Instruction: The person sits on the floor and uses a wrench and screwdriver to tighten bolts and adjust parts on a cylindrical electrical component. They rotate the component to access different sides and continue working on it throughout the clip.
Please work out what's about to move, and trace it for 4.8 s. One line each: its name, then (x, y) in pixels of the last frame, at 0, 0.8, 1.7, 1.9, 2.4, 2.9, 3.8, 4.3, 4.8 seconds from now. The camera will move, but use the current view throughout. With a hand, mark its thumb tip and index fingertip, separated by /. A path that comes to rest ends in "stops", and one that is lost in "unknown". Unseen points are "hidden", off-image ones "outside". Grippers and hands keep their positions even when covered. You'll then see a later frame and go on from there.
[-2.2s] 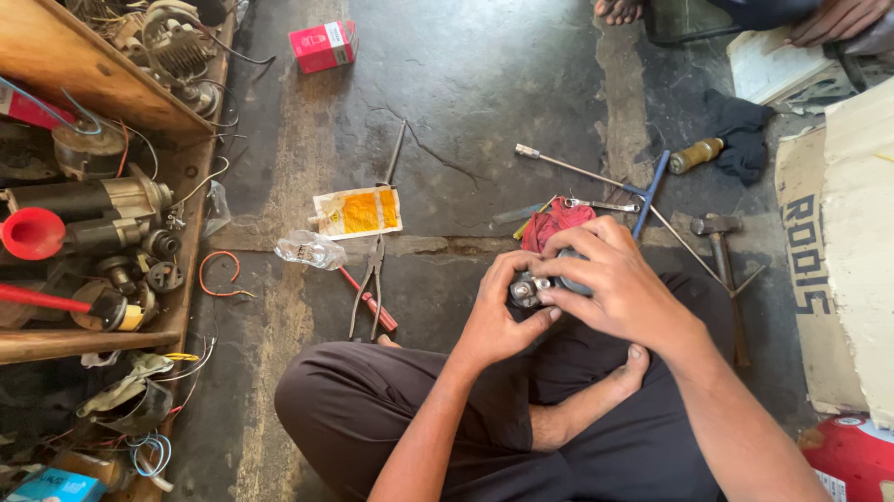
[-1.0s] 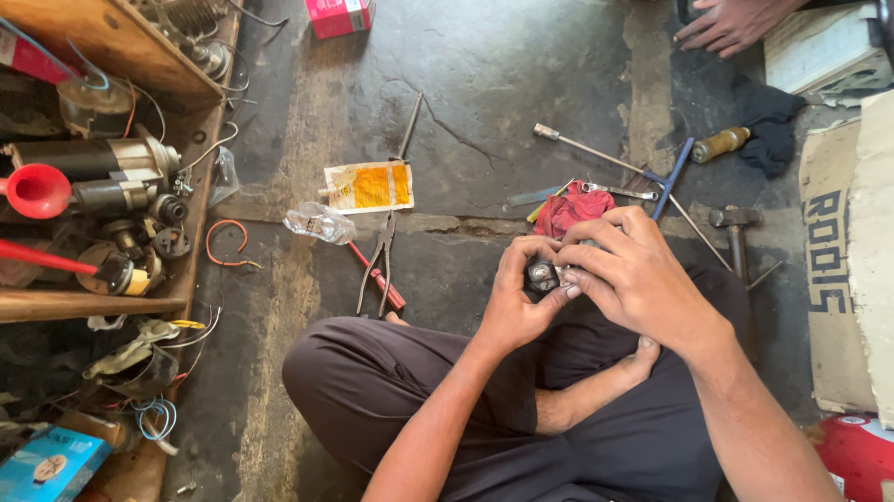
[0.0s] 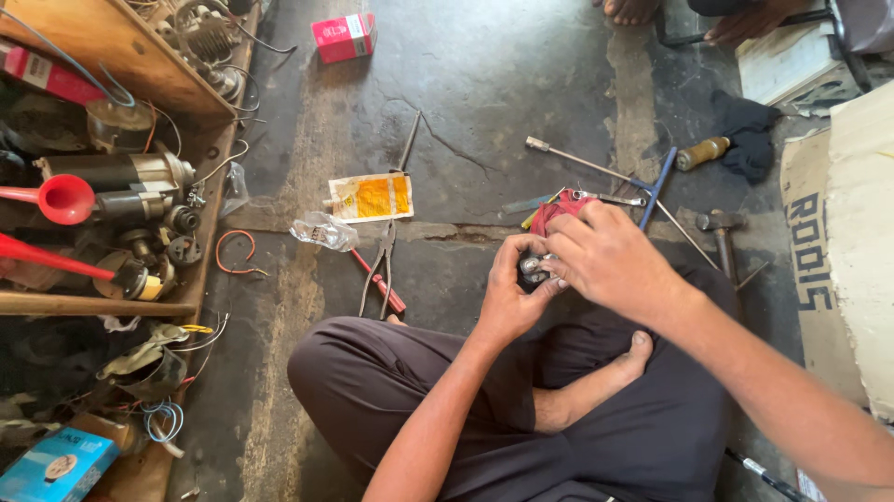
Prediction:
black and silver starter motor: (545, 265) (577, 256) (577, 259) (579, 259) (578, 259) (579, 261) (585, 257) (586, 258) (583, 264)
silver ring wrench: (609, 198) (609, 198) (727, 264) (648, 303) (642, 301) (641, 309) (643, 278) (586, 347) (592, 354)
left hand: (564, 280)/(538, 252) (560, 279)/(548, 260) (570, 297)/(556, 255) (575, 302)/(564, 279) (577, 304)/(570, 283) (572, 308)/(579, 293) (584, 295)/(582, 282) (581, 296)/(574, 280) (577, 307)/(572, 288)
right hand: (548, 269)/(550, 245) (675, 174)/(667, 179) (749, 271)/(736, 263) (677, 298)/(665, 288) (672, 309)/(645, 303) (683, 312)/(665, 296) (673, 273)/(661, 263) (594, 421)/(579, 398) (679, 259)/(683, 254)

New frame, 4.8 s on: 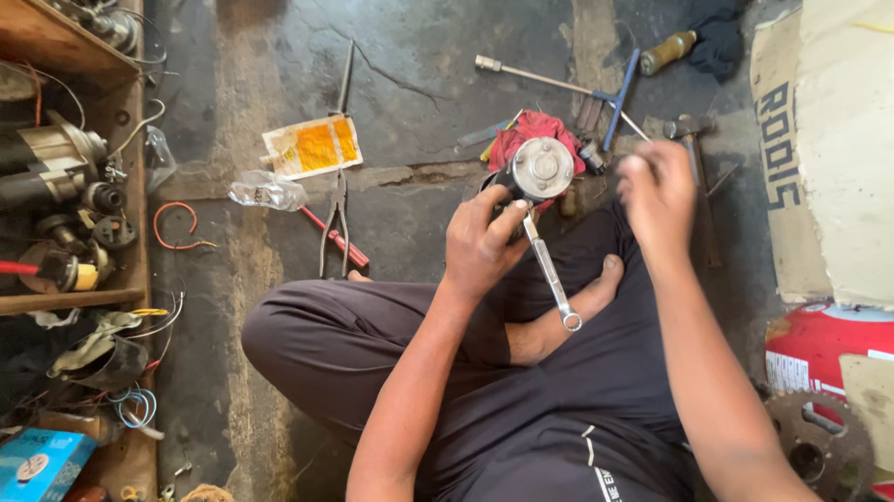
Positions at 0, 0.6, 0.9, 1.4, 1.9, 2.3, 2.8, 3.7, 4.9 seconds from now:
silver ring wrench: (548, 268) (551, 264) (552, 264) (555, 265) (558, 262) (585, 197) (556, 262) (582, 238) (570, 250)
red cloth rag: (535, 137) (570, 154) (597, 180) (599, 178) (554, 146) stops
right hand: (632, 161)/(637, 155) (604, 151)/(589, 141) (643, 142)/(611, 153) (625, 126)/(611, 159) (557, 284)/(542, 255) (604, 195)/(591, 162) (559, 284)/(551, 251) (599, 254)/(586, 240) (567, 229)/(568, 266)

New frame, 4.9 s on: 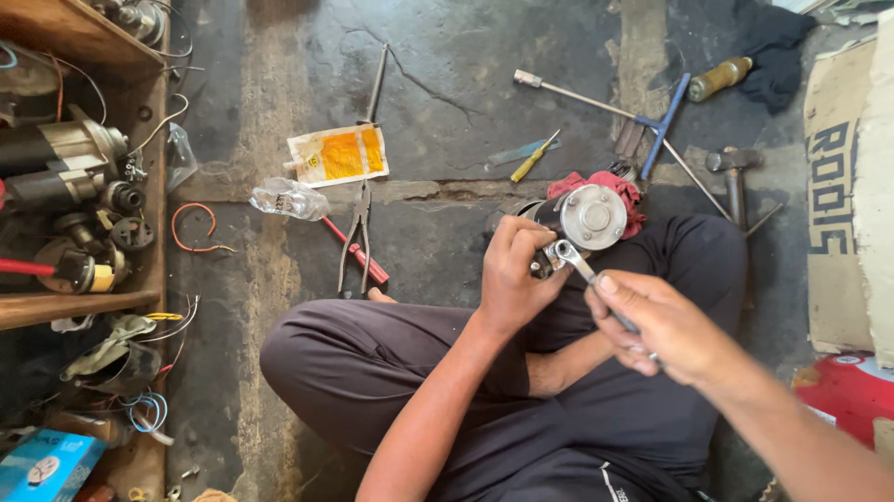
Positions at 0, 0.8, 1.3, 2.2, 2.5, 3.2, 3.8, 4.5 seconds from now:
silver ring wrench: (609, 301) (599, 299) (611, 294) (603, 298) (612, 284) (617, 278) (614, 245) (606, 215)
left hand: (571, 259)/(549, 239) (564, 256)/(548, 235) (570, 263)/(548, 239) (563, 260)/(544, 234) (565, 262)/(547, 232) (554, 267)/(547, 238) (567, 265)/(558, 226) (564, 257)/(545, 222)
right hand: (609, 280)/(605, 318) (599, 274)/(613, 320) (604, 273)/(604, 315) (594, 270)/(587, 316) (595, 267)/(615, 311) (586, 281)/(623, 286) (619, 245)/(653, 244) (546, 271)/(602, 186)

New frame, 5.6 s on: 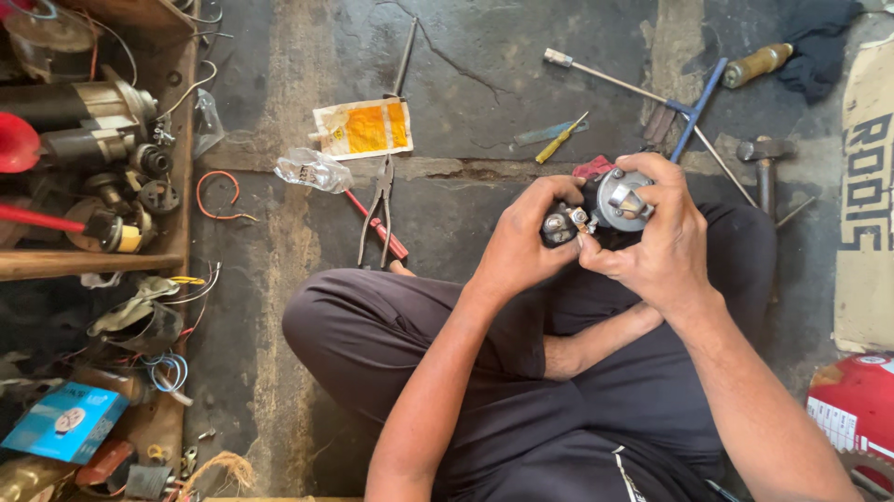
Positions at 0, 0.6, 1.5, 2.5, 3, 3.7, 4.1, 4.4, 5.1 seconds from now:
silver ring wrench: (633, 205) (639, 195) (642, 196) (653, 194) (656, 195) stops
red-handled screwdriver: (365, 220) (365, 220) (471, 200) (590, 263) (597, 276) (585, 285) (564, 289) (562, 287) (531, 268)
long-nose metal pliers: (379, 208) (383, 197) (406, 201) stops
left hand: (585, 236)/(576, 193) (411, 233)/(411, 232) (444, 208)/(440, 191) (534, 300)/(538, 294) (570, 309)/(553, 310) (584, 329)/(568, 308) (531, 352)/(551, 309) (516, 342)/(548, 307) (430, 314)/(483, 311)
right hand: (578, 232)/(639, 191) (586, 229)/(643, 182) (588, 234)/(643, 189) (587, 240)/(644, 176) (588, 243)/(645, 163) stops

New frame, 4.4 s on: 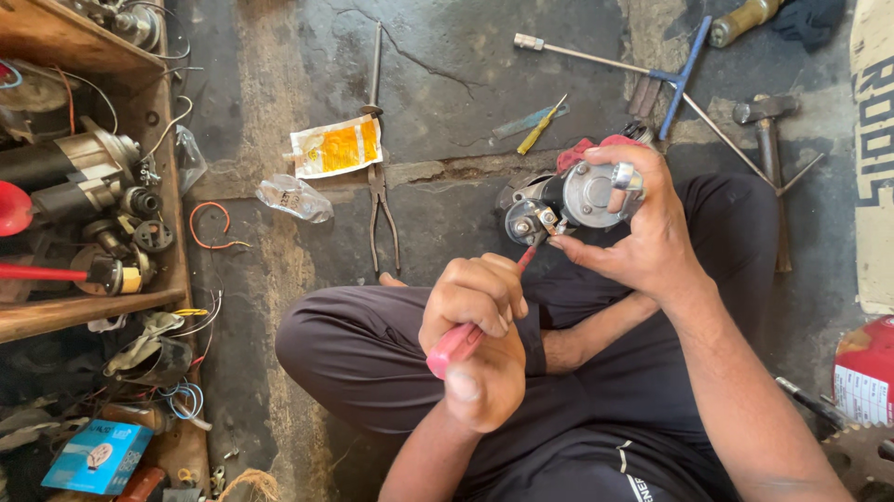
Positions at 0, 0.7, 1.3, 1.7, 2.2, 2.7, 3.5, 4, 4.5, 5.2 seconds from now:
silver ring wrench: (623, 185) (628, 185) (622, 199) (627, 207) (622, 214) (623, 211) (625, 231) (597, 243) (580, 278) (604, 245)
red-handled screwdriver: (475, 321) (442, 305) (519, 291) (483, 294) (483, 256) (476, 257) stops
left hand: (452, 372)/(499, 325) (382, 342)/(441, 331) (557, 296)/(544, 280) (509, 292)/(515, 288) (548, 248)/(537, 233) (538, 248)/(527, 231) (537, 234)/(528, 222) stops
right hand: (556, 243)/(603, 155) (559, 243)/(606, 156) (562, 239)/(605, 180) (557, 237)/(616, 186) (565, 234)/(624, 198) (564, 228)/(618, 194) (625, 250)/(629, 212) (592, 260)/(605, 236) (579, 268)/(569, 305) (597, 237)/(621, 286)

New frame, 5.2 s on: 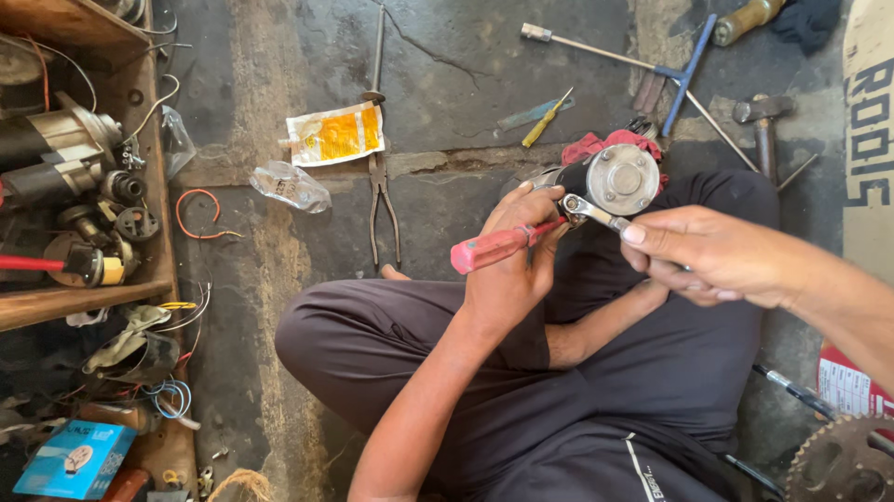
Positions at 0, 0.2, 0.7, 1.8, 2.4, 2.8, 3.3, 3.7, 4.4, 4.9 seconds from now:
black and silver starter motor: (602, 185) (601, 186) (608, 186) (609, 184) (618, 200) (621, 199) (616, 195) stops
silver ring wrench: (631, 233) (614, 243) (617, 241) (614, 239) (599, 248) (606, 244) stops
red-handled screwdriver: (506, 244) (506, 242) (514, 214) (507, 212) (512, 196) (578, 293) (465, 199) (486, 216) (487, 164) (438, 118)
left hand: (562, 225)/(557, 212) (562, 221)/(557, 201) (572, 221)/(570, 192) (565, 214)/(556, 197) (570, 212)/(563, 191) (576, 223)/(585, 197) (571, 218)/(557, 198) (574, 219)/(564, 184) (602, 226)/(581, 161) (413, 167)/(493, 100)
right hand: (626, 225)/(648, 274) (621, 236)/(634, 283) (625, 230)/(634, 275) (622, 229)/(630, 276) (610, 242)/(599, 287) (615, 240)/(603, 285) (625, 232)/(619, 280) (624, 236)/(613, 282) (622, 239)/(615, 286) (624, 235)/(621, 284)

